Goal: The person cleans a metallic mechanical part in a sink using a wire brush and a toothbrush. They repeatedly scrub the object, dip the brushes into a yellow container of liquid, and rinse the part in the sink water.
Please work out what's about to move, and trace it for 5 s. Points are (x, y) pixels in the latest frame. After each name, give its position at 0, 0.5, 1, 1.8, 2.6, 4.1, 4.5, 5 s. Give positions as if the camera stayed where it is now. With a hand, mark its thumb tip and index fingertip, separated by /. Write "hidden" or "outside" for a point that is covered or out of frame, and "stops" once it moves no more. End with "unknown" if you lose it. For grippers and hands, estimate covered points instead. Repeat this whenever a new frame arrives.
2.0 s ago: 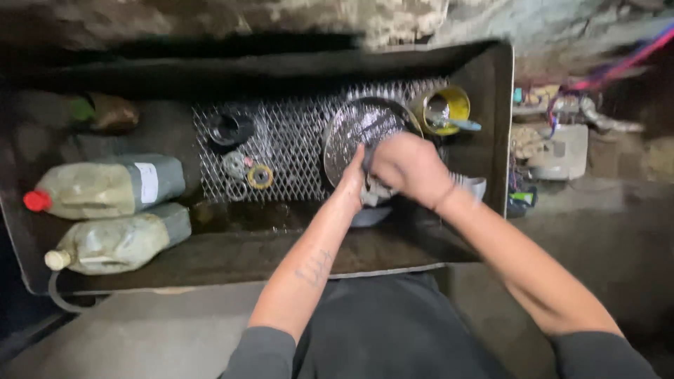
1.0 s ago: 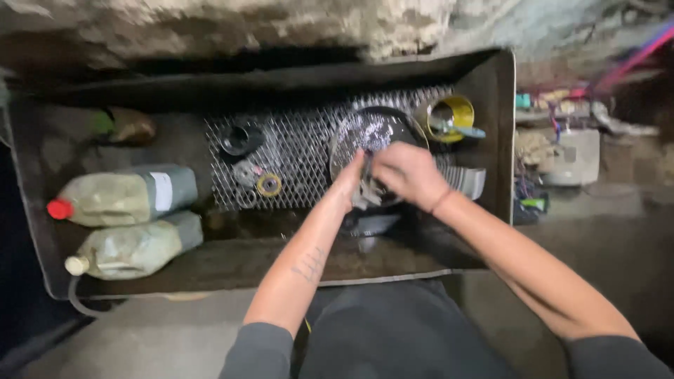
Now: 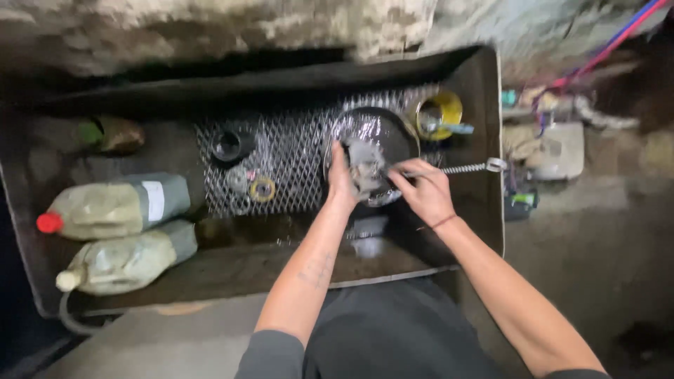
silver cast metal housing: (366, 171) (368, 164) (356, 167) (363, 172) (359, 158) (350, 158) (351, 153) (348, 148)
wire brush with twisted loop handle: (442, 171) (429, 176) (429, 111) (459, 125) (442, 198) (454, 183) (433, 190) (436, 202)
left hand: (341, 134)/(352, 153) (339, 134)/(356, 148) (332, 133)/(371, 148) (353, 149)/(370, 156) (342, 138)/(355, 143) (322, 145)/(344, 157) (322, 142)/(342, 151) (318, 139)/(335, 144)
right hand: (390, 175)/(391, 172) (384, 176)/(384, 171) (430, 110)/(431, 106) (385, 141)/(390, 138) (374, 179)/(372, 170) (395, 161)/(399, 154) (383, 154)/(386, 157) (382, 155)/(387, 164)

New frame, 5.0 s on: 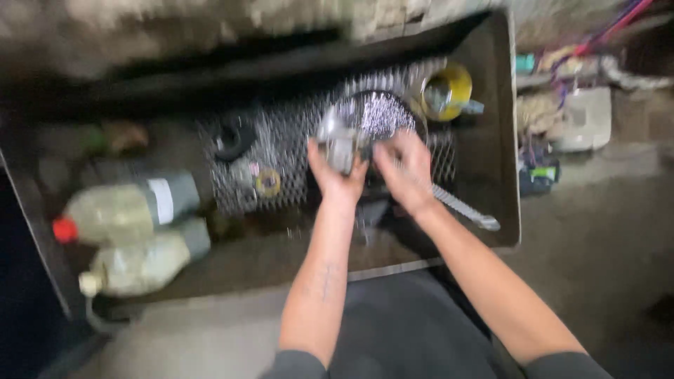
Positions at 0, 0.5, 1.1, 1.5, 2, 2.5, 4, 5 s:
silver cast metal housing: (341, 141) (323, 136) (333, 138) (343, 144) (344, 149) (345, 136) (356, 151) (360, 157)
wire brush with twisted loop handle: (434, 192) (419, 194) (447, 156) (469, 128) (416, 177) (474, 162) (463, 62) (463, 62)
blue-handled bristle brush: (457, 105) (457, 105) (457, 105) (457, 105) (457, 105) (457, 105) (436, 114) (401, 147)
left hand: (309, 135)/(329, 137) (296, 138)/(327, 125) (305, 135)/(331, 134) (311, 132)/(340, 134) (316, 127)/(340, 126) (312, 130)/(343, 128) (328, 138)/(357, 150) (342, 143)/(364, 160)
right hand: (375, 147)/(381, 155) (363, 158)/(360, 166) (383, 120)/(386, 114) (390, 101)/(388, 94) (356, 154)/(352, 146) (400, 119)/(397, 115) (436, 115)/(431, 113) (380, 151)/(377, 149)

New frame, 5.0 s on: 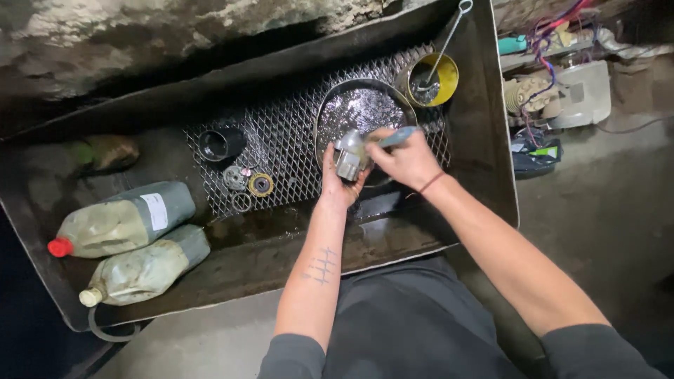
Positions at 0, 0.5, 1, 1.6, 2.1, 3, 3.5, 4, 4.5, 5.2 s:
silver cast metal housing: (352, 155) (350, 157) (353, 156) (352, 156) (349, 155) (340, 160) (334, 145) (338, 146) (347, 143) (334, 127)
blue-handled bristle brush: (385, 141) (376, 142) (396, 145) (388, 135) (388, 135) (411, 149) (413, 162) (414, 148) (404, 140) (397, 148)
left hand: (332, 142)/(356, 157) (333, 140)/(350, 155) (329, 138)/(344, 152) (337, 136)/(356, 155) (332, 134)/(348, 152) (324, 131)/(335, 138) (320, 121)/(333, 132) (313, 127)/(319, 131) (348, 137)/(320, 137) (342, 130)/(309, 126)
right hand: (368, 146)/(365, 145) (361, 154)/(356, 143) (392, 150)/(394, 147) (367, 145)/(364, 134) (366, 143)/(364, 132) (379, 148)/(373, 145) (382, 166)/(375, 157) (380, 150)/(378, 142) (376, 142)/(376, 133) (368, 153)/(363, 146)

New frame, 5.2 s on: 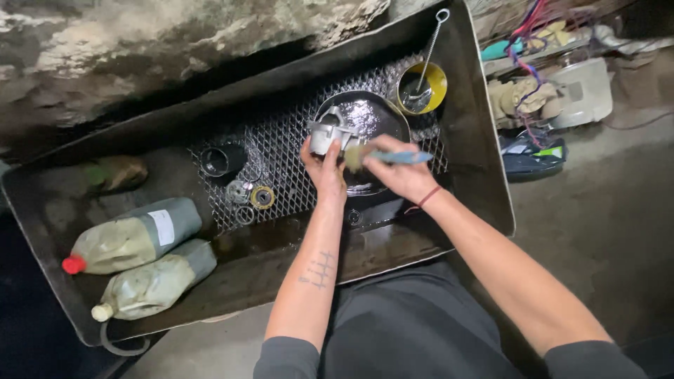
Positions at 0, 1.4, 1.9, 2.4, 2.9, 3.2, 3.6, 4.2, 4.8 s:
silver cast metal housing: (333, 135) (363, 166) (359, 149) (343, 145) (337, 154) (340, 167) (331, 169) (331, 161) (319, 140)
blue-handled bristle brush: (388, 157) (425, 126) (420, 148) (404, 158) (427, 101) (414, 98) (391, 130) (391, 152) (369, 183)
left hand: (341, 138)/(309, 135) (364, 192)/(349, 145) (376, 172)/(336, 130) (366, 167)/(323, 121) (352, 181)/(321, 127) (325, 181)/(328, 135) (309, 164)/(331, 136) (302, 151)/(314, 149) (289, 133)/(308, 134)
right hand: (366, 160)/(360, 153) (404, 122)/(404, 111) (400, 136)/(395, 126) (375, 150)/(370, 136) (392, 110)/(384, 114) (384, 96)/(385, 107) (363, 133)/(361, 136) (372, 148)/(365, 140) (356, 178)/(350, 167)

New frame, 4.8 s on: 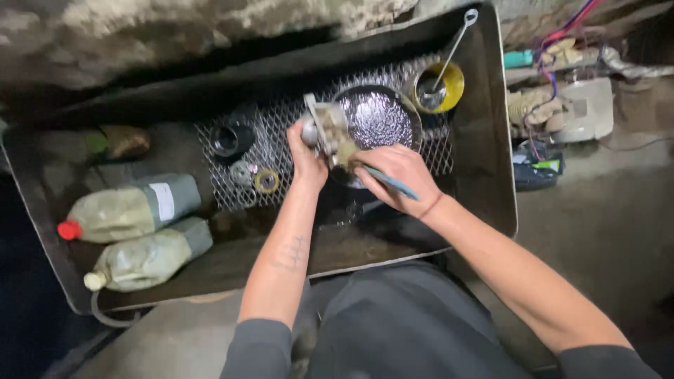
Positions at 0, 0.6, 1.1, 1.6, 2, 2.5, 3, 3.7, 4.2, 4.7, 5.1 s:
silver cast metal housing: (326, 130) (326, 131) (313, 144) (324, 147) (350, 148) (354, 152) (353, 154) (352, 149) (360, 143) (363, 154) (359, 158)
wire brush with twisted loop handle: (451, 55) (451, 55) (451, 55) (451, 55) (451, 55) (451, 55) (451, 55) (449, 59) (471, 115) (441, 170) (418, 165)
blue-handled bristle brush: (377, 175) (398, 162) (440, 96) (430, 75) (418, 137) (386, 144) (435, 99) hidden hidden (449, 105) (449, 105)
left hand: (298, 120)/(315, 122) (293, 125)/(315, 122) (279, 132)/(303, 125) (286, 124)/(325, 126) (335, 119)/(354, 135) (350, 119)/(354, 140) (340, 125)/(354, 140) (334, 120)/(358, 131) (342, 115)/(362, 129) (361, 118)/(374, 134) (352, 121)/(369, 138)
right hand: (365, 168)/(360, 158) (387, 162)/(384, 151) (427, 92)/(427, 89) (427, 78)/(436, 75) (391, 137)/(389, 119) (369, 153)/(365, 142) (419, 98)/(421, 89) (455, 45)/(461, 49) (458, 115)/(445, 123) (382, 161)/(377, 148) (377, 152)/(371, 140)

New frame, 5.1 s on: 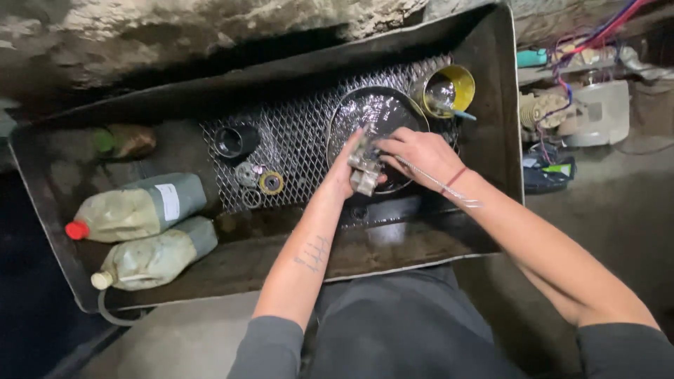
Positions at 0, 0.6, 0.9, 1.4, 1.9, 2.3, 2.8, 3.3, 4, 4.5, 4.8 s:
wire brush with twisted loop handle: (423, 175) (412, 187) (412, 172) (407, 201) (414, 140) (422, 139) (423, 142) (434, 161) (436, 170) (436, 139) (432, 141)
left hand: (359, 128)/(376, 145) (362, 132)/(379, 149) (368, 137)/(378, 156) (375, 140)/(373, 158) (366, 133)/(369, 148) (367, 130)/(352, 146) (358, 121)/(354, 140) (351, 126)/(355, 145) (347, 128)/(356, 140) (364, 132)/(362, 148) (362, 135)/(370, 151)
right hand: (384, 159)/(377, 147) (369, 164)/(377, 159) (367, 162)/(371, 160) (368, 175)/(377, 174) (376, 141)/(376, 131) (378, 143)/(381, 141) (371, 145)/(371, 136) (370, 158)/(370, 144) (368, 173)/(368, 161) (377, 146)/(376, 133) (373, 143)/(372, 132)

